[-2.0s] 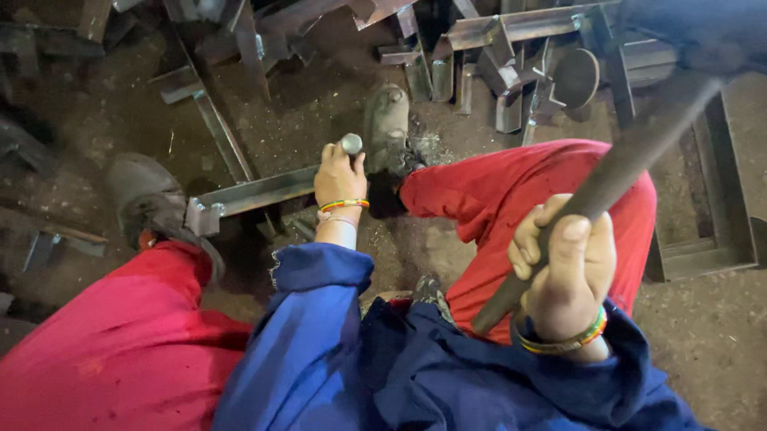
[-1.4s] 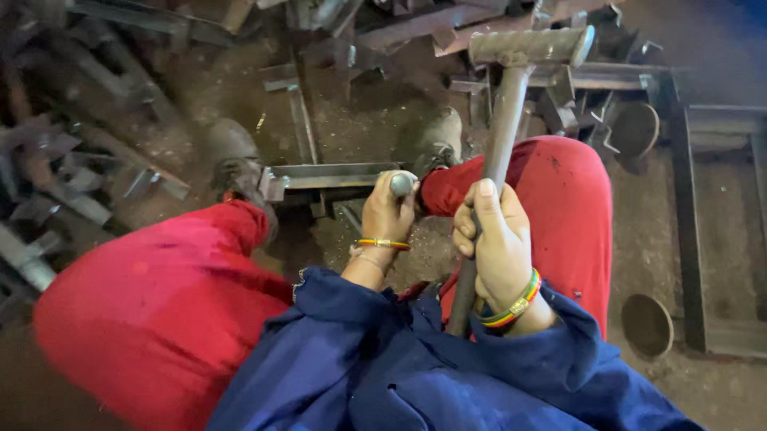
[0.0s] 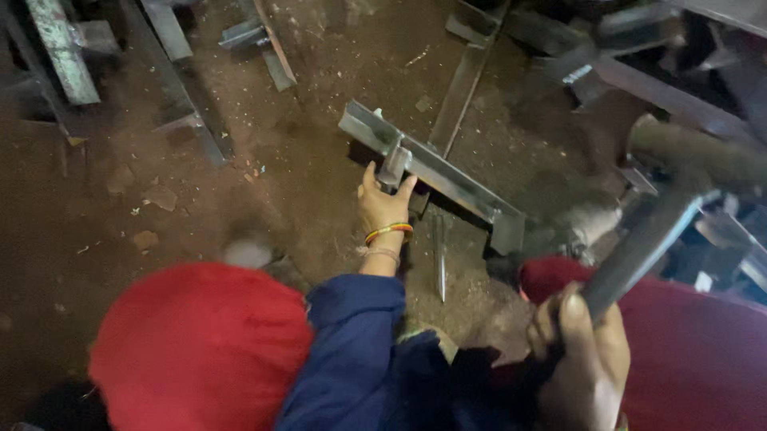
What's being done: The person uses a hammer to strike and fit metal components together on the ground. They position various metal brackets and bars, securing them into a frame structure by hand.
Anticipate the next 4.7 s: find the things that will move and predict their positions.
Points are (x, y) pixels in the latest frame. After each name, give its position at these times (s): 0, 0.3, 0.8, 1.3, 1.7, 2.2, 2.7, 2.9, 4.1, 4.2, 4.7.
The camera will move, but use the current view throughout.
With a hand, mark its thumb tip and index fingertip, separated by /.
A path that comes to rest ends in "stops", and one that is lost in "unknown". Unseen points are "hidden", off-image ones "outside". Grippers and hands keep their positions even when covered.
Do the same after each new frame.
steel hammer: (647, 245) (655, 234) (601, 261) outside outside outside outside outside outside outside outside
round-headed steel chisel: (386, 183) (370, 193) (366, 200) (347, 329) (397, 406) outside outside outside hidden hidden hidden
welded angle-iron bracket: (434, 174) (426, 185) (423, 162) (423, 162) (423, 162) (423, 162) (393, 156) (383, 163) (330, 344) stops
angle-iron bar with two tabs: (457, 98) (457, 98) (457, 98) (457, 98) (457, 98) (457, 98) (457, 98) (457, 98) (395, 121) (370, 131) (263, 228)
left hand: (412, 182)/(372, 167) (375, 192)/(367, 182) (393, 200)/(337, 178) (370, 319)/(362, 319) (430, 394)/(416, 393) outside (295, 420)/(289, 418) (344, 421)/(336, 422) (336, 416)/(329, 420) (335, 415)/(329, 419) (338, 421)/(333, 427)
right hand: (572, 304)/(563, 304) (574, 302)/(564, 293) (541, 364)/(531, 356) outside outside outside (417, 204)/(436, 165) (410, 207)/(427, 159) (388, 182)/(386, 167) (361, 183)/(356, 172) (279, 307)/(272, 300)

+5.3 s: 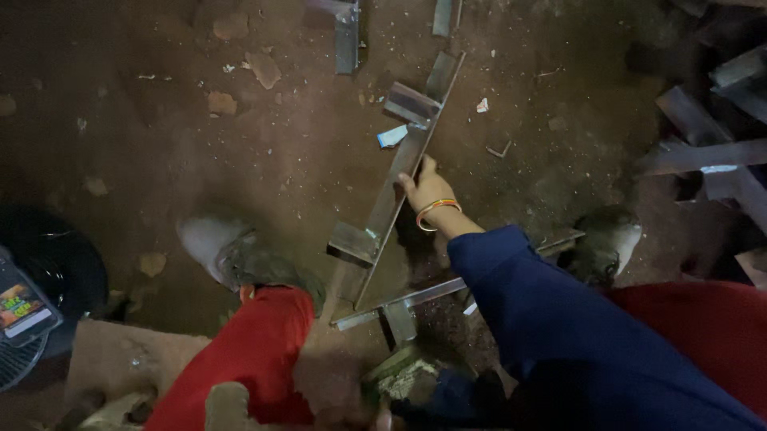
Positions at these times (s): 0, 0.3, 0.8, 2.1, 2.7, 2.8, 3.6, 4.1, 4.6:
steel hammer: (230, 409) (232, 406) (330, 426) (336, 394) (370, 397) (380, 398) (398, 374) (541, 338) (475, 349)
round-headed steel chisel: hidden hidden outside outside outside (399, 430) (402, 389) (348, 421) (289, 369)
welded angle-iron bracket: (446, 289) (446, 289) (446, 289) (412, 209) (424, 220) (426, 225) (434, 212) stops
angle-iron bar with two tabs: (397, 182) (380, 178) (365, 158) stops
left hand: (399, 372)/(386, 375) (400, 370)/(387, 373) (422, 407)/(407, 405) (423, 391)/(403, 391) (444, 402)/(423, 386) (454, 408)/(440, 401) (448, 383)/(434, 368) (339, 367)/(356, 367) (216, 362)/(255, 347)
right hand: (407, 174)/(434, 155) (388, 176)/(403, 144) (429, 251)/(432, 234) (421, 202)/(423, 197) (454, 214)/(442, 190) (465, 232)/(463, 205) outside (524, 356)/(527, 365) (471, 356)/(477, 370)

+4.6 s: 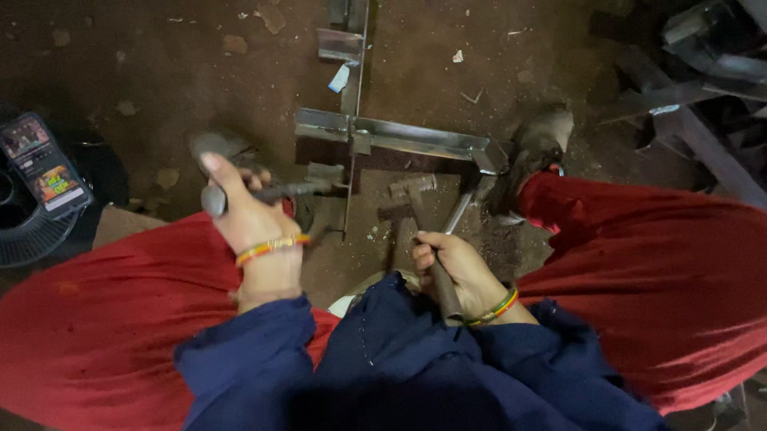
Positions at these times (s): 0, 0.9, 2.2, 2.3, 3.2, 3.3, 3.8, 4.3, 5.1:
steel hammer: (424, 227) (420, 223) (423, 220) (421, 220) (419, 222) (419, 221) (432, 183) (471, 118) (355, 195)
round-headed steel chisel: (264, 194) (279, 113) (285, 155) (290, 158) (293, 160) (300, 164) (309, 163) (309, 154) (316, 155)
left hand: (207, 161)/(238, 174) (279, 86)/(273, 89) (300, 156)/(289, 150) (303, 157)/(292, 151) (314, 159)/(306, 152) (317, 161)/(311, 156) (324, 162)/(323, 151) (328, 153)/(324, 141) (335, 145)/(327, 132)
right hand: (422, 235)/(425, 244) (422, 234)/(420, 239) (416, 233)/(420, 241) (416, 233)/(419, 241) (415, 235)/(420, 243) (415, 232)/(418, 239) (423, 215)/(426, 227) (450, 212)/(451, 209) (423, 249)/(433, 227)

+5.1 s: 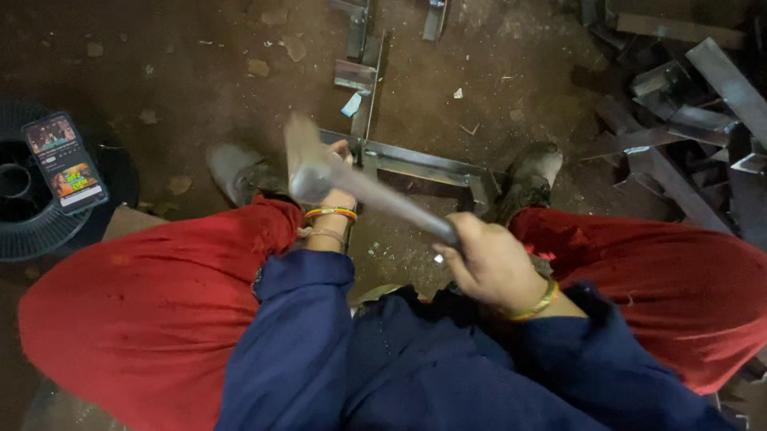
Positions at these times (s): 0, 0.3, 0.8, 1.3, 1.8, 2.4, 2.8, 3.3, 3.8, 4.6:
steel hammer: (378, 198) (370, 214) (347, 234) (353, 221) (331, 231) (341, 216) (349, 216) (385, 190) (384, 192) (363, 216)
right hand: (438, 249)/(448, 230) (427, 267)/(438, 250) (416, 279)/(427, 252) (414, 268)/(429, 255) (409, 276)/(420, 251) (407, 269)/(420, 246) (412, 268)/(423, 247) (425, 241)/(442, 238) (425, 245)/(441, 244) (415, 256)/(430, 239)

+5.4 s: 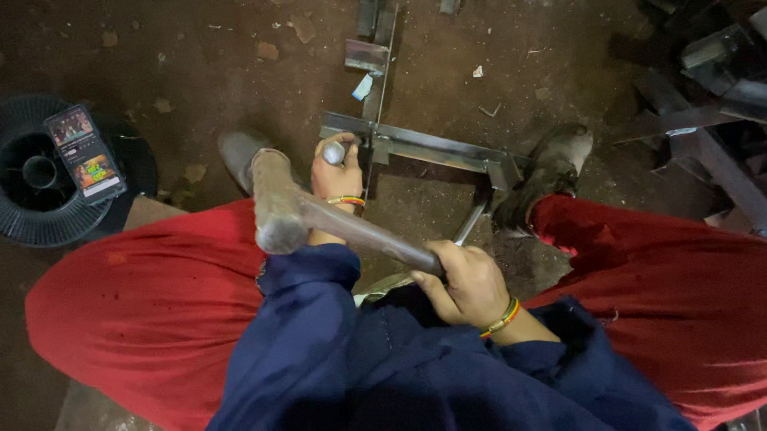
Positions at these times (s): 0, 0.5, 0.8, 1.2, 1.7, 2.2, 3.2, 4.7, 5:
steel hammer: (348, 227) (350, 218) (340, 228) (372, 195) (359, 188) (360, 178) (404, 134) (477, 96) (498, 102)
round-headed steel chisel: (337, 151) (340, 154) (346, 156) (339, 149) (334, 132) (332, 113) (352, 93) (337, 92) (344, 91)
left hand: (354, 151)/(351, 143) (356, 150)/(352, 141) (360, 150)/(357, 138) (325, 144)/(333, 136) (355, 128)/(347, 121) (349, 109)/(341, 105) (362, 107)/(348, 101) (353, 101)/(344, 90) (358, 103)/(341, 95)
right hand: (418, 275)/(429, 251) (416, 264)/(431, 247) (414, 275)/(425, 250) (420, 249)/(437, 245) (413, 250)/(426, 239) (413, 244)/(426, 235) (432, 208)/(453, 220) (466, 202)/(467, 215) (464, 213)/(467, 198)

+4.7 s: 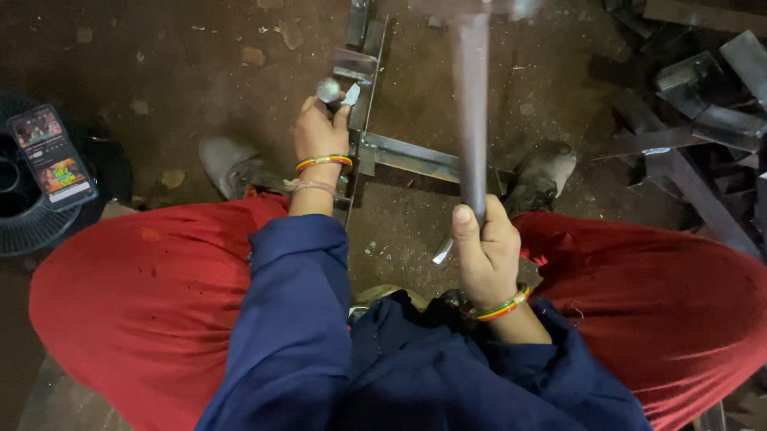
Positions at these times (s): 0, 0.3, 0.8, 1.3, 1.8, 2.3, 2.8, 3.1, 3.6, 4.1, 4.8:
steel hammer: (472, 108) (492, 114) (478, 94) (484, 105) (461, 109) (455, 109) (452, 107) (469, 92) (476, 87) (447, 100) (457, 96)
round-headed steel chisel: (332, 99) (338, 98) (327, 102) (337, 99) (315, 115) (319, 108) (321, 100) (334, 86) (333, 89) (340, 112) (332, 108)
right hand: (461, 209)/(461, 222) (459, 220)/(461, 205) (471, 193)/(471, 208) (455, 205)/(463, 208) (460, 190)/(458, 211) (455, 191)/(450, 214) (453, 190)/(447, 211) (462, 195)/(459, 209) (468, 194)/(468, 203) (454, 193)/(454, 207) (456, 187)/(454, 210)

